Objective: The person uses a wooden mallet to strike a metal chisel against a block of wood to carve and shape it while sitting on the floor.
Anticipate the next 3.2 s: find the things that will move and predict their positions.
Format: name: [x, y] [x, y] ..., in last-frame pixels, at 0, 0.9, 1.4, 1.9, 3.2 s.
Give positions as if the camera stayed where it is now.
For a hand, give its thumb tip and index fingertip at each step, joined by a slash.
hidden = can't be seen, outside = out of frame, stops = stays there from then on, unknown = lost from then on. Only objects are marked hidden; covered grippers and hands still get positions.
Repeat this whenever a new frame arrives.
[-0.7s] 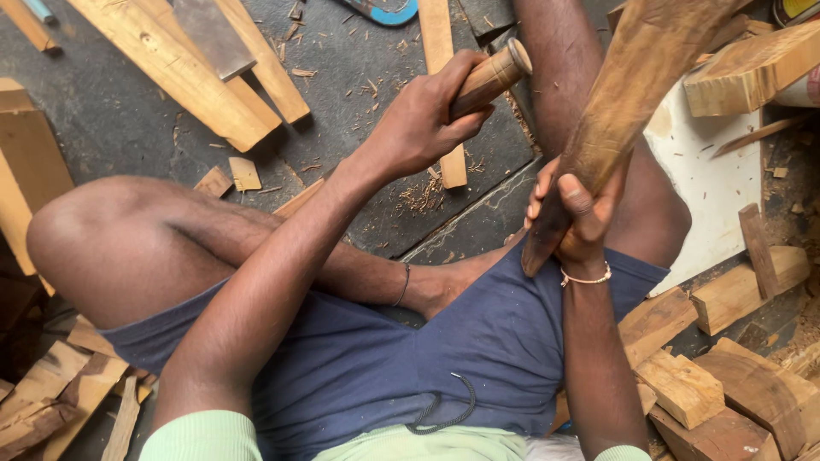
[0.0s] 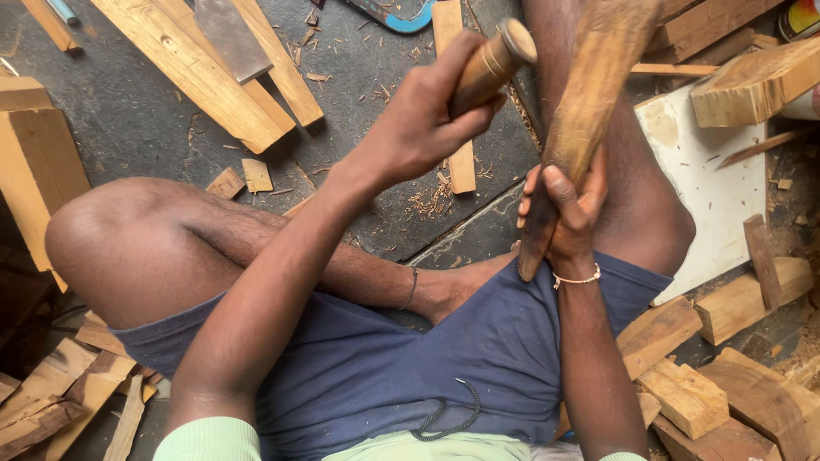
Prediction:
wooden-handled chisel: [488, 69] [499, 84] [494, 85] [497, 77] [363, 81]
club-shaped wooden mallet: [584, 109] [679, 125] [644, 129] [664, 129] [530, 146]
left hand: [499, 103]/[489, 52] [498, 119]/[491, 74] [495, 123]/[491, 77] [499, 113]/[495, 67] [446, 117]/[407, 92]
right hand: [551, 167]/[575, 123] [629, 176]/[607, 159] [617, 170]/[608, 146] [617, 176]/[596, 169] [517, 182]/[529, 149]

